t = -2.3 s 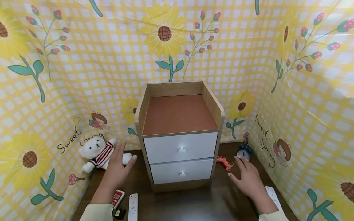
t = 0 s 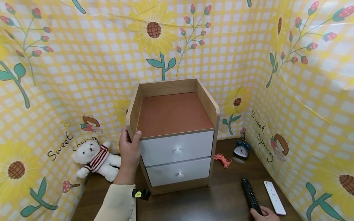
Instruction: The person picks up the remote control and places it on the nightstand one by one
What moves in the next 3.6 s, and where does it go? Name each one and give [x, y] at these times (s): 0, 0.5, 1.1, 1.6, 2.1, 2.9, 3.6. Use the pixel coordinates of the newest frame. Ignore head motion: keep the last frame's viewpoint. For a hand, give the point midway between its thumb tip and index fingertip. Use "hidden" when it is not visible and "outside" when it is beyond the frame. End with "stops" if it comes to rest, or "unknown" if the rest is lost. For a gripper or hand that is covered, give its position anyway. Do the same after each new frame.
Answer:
black remote control: [247, 187] [239, 176] [189, 138] [165, 116] [151, 112] [146, 114] [146, 115]

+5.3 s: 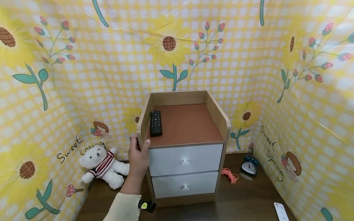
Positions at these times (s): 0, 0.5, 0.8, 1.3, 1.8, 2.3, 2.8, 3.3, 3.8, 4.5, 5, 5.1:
white remote control: hidden hidden hidden [205, 161] [181, 121] [169, 121] stops

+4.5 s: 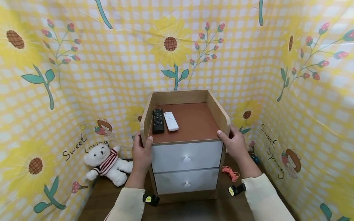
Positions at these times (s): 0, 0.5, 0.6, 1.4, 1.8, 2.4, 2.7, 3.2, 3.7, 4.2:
white remote control: hidden hidden hidden [135, 216] [136, 220] [135, 217] [145, 201] [180, 161] [188, 130] [190, 118]
left hand: [143, 132] [143, 133] [141, 135] [131, 216] outside outside [139, 207] [172, 170] [183, 137] [184, 126]

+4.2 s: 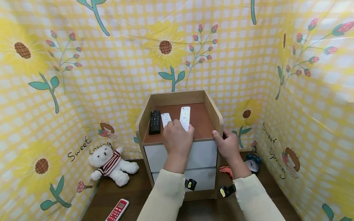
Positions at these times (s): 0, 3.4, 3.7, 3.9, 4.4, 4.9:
red and white remote control: [117, 212] hidden [125, 200] [142, 191] [189, 141] [200, 120]

